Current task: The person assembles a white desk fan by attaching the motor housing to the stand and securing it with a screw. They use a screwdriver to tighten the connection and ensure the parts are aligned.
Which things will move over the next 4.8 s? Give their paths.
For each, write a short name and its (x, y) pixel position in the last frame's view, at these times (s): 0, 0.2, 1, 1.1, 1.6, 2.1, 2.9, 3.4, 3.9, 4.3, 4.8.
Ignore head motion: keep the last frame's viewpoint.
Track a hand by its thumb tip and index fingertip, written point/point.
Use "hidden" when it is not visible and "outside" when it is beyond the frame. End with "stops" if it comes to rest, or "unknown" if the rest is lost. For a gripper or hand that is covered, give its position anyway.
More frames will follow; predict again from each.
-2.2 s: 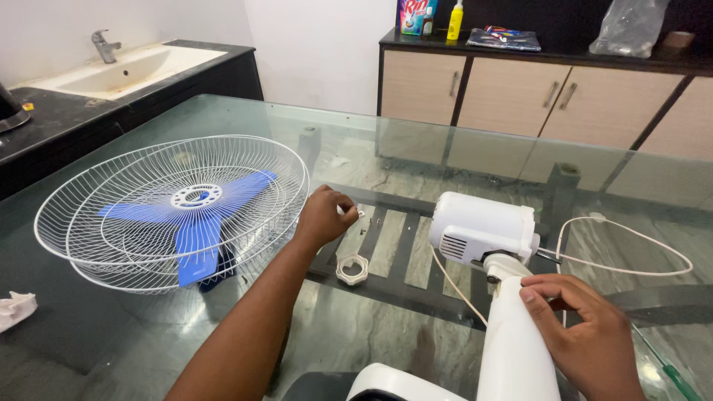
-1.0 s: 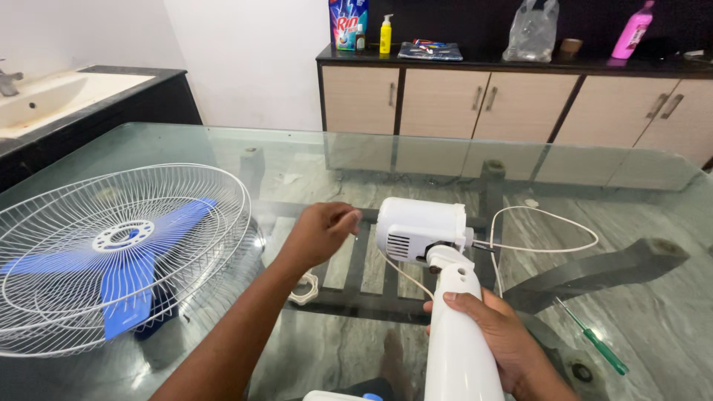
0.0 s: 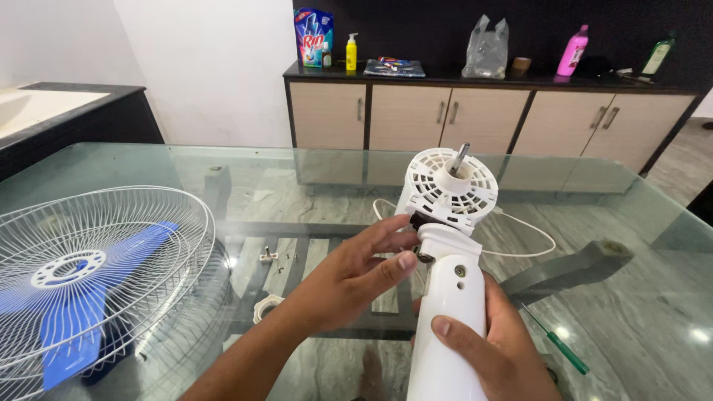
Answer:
white desk fan body (motor housing and stand): (452, 295) (471, 290) (475, 281) (468, 295) (448, 265) (464, 271) (464, 248) (450, 224) (448, 218) stops
green-handled screwdriver: (556, 340) (556, 340) (556, 340) (556, 340) (556, 340) (556, 340) (522, 308) (542, 251) (535, 197) (521, 201) (518, 202)
left hand: (407, 253)/(406, 217) (425, 273)/(425, 211) (457, 311)/(456, 249) (452, 315)/(453, 272) (442, 290)/(441, 254) (454, 330)/(429, 266) (474, 228)/(471, 217) (450, 205)/(450, 188) (446, 199)/(446, 179) (443, 201)/(437, 176) (447, 203)/(442, 180)
right hand: (443, 318)/(452, 270) (459, 327)/(471, 260) (446, 352)/(476, 261) (435, 338)/(476, 254) (432, 309)/(481, 245) (452, 299)/(484, 241) (523, 318)/(534, 318) (525, 242)/(542, 238) (512, 195)/(522, 190) (500, 190)/(511, 194) (494, 190)/(503, 194)

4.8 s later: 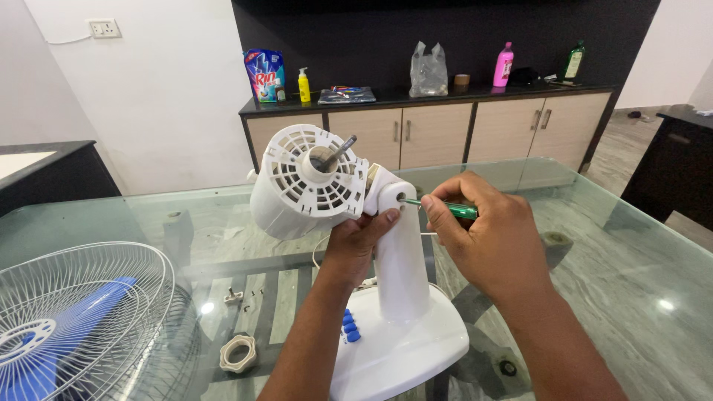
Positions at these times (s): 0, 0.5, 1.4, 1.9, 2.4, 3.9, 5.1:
green-handled screwdriver: (448, 208) (442, 207) (432, 212) (431, 212) (425, 215) (427, 221) (440, 240)
right hand: (426, 200)/(436, 202) (425, 200)/(439, 199) (419, 211)/(440, 208) (415, 209)/(436, 202) (421, 218)/(422, 201) (422, 222)/(422, 208) (415, 224)/(426, 212)

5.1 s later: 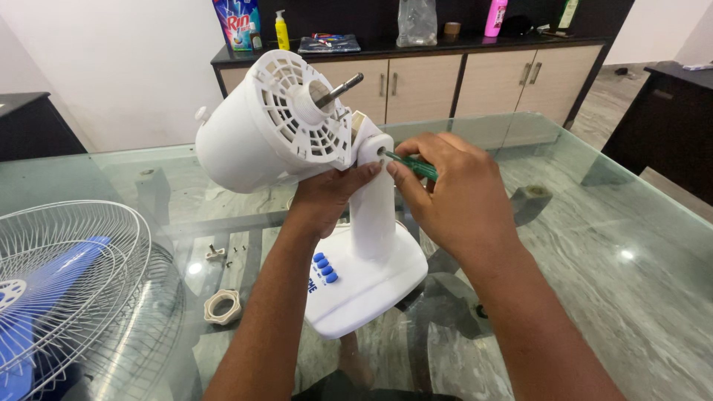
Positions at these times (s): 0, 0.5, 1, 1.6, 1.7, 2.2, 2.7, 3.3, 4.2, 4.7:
right hand: (392, 165)/(404, 153) (401, 166)/(412, 157) (397, 160)/(422, 164) (390, 160)/(410, 140) (403, 162)/(423, 162) (404, 164)/(403, 147) (405, 160)/(408, 149) (401, 164)/(412, 152) (402, 156)/(410, 142) (403, 170)/(404, 159)

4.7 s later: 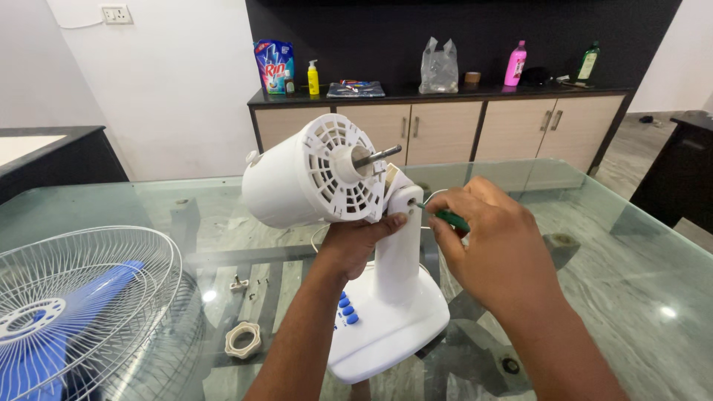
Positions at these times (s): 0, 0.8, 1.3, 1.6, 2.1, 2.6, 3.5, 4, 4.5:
green-handled screwdriver: (448, 217) (455, 212) (450, 219) (465, 222) (451, 220) (445, 215) (446, 218) (455, 223) (449, 225)
right hand: (435, 224)/(436, 213) (430, 209)/(453, 198) (437, 226)/(440, 215) (439, 210)/(467, 238) (427, 222)/(454, 225) (432, 223)/(441, 205) (437, 223)/(436, 212) (437, 213)/(446, 211) (431, 219)/(440, 214)

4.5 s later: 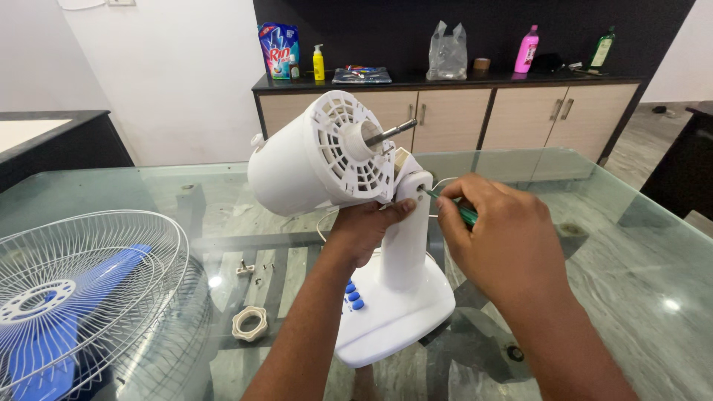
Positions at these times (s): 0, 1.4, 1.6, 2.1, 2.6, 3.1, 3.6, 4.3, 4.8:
left hand: (413, 205)/(408, 191) (411, 204)/(405, 188) (413, 205)/(407, 187) (414, 205)/(408, 189) (412, 207)/(405, 187) (411, 206)/(405, 186) (406, 201)/(397, 182) stops

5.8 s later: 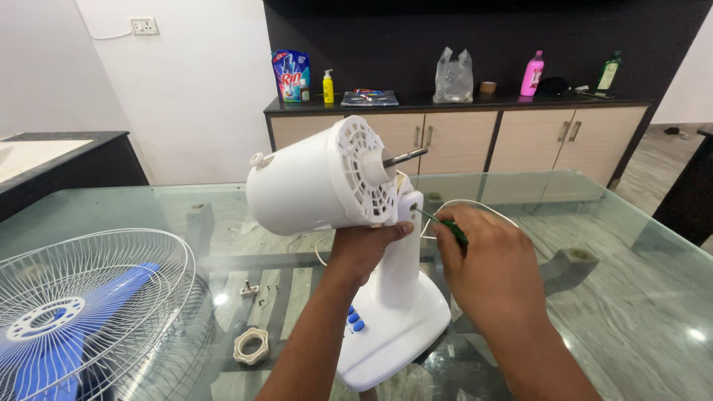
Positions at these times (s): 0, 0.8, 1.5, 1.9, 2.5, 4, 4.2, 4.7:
white desk fan body (motor housing and stand): (400, 247) (399, 250) (396, 250) (400, 251) (408, 258) stops
green-handled screwdriver: (451, 228) (448, 235) (452, 235) (446, 211) (453, 229) (449, 228) (449, 228) (478, 228)
right hand: (435, 229)/(442, 220) (429, 236)/(451, 223) (433, 231)/(444, 226) (455, 207)/(460, 219) (434, 228)/(447, 221) (427, 239)/(442, 221) (425, 235)/(444, 221) (455, 229)/(465, 221)

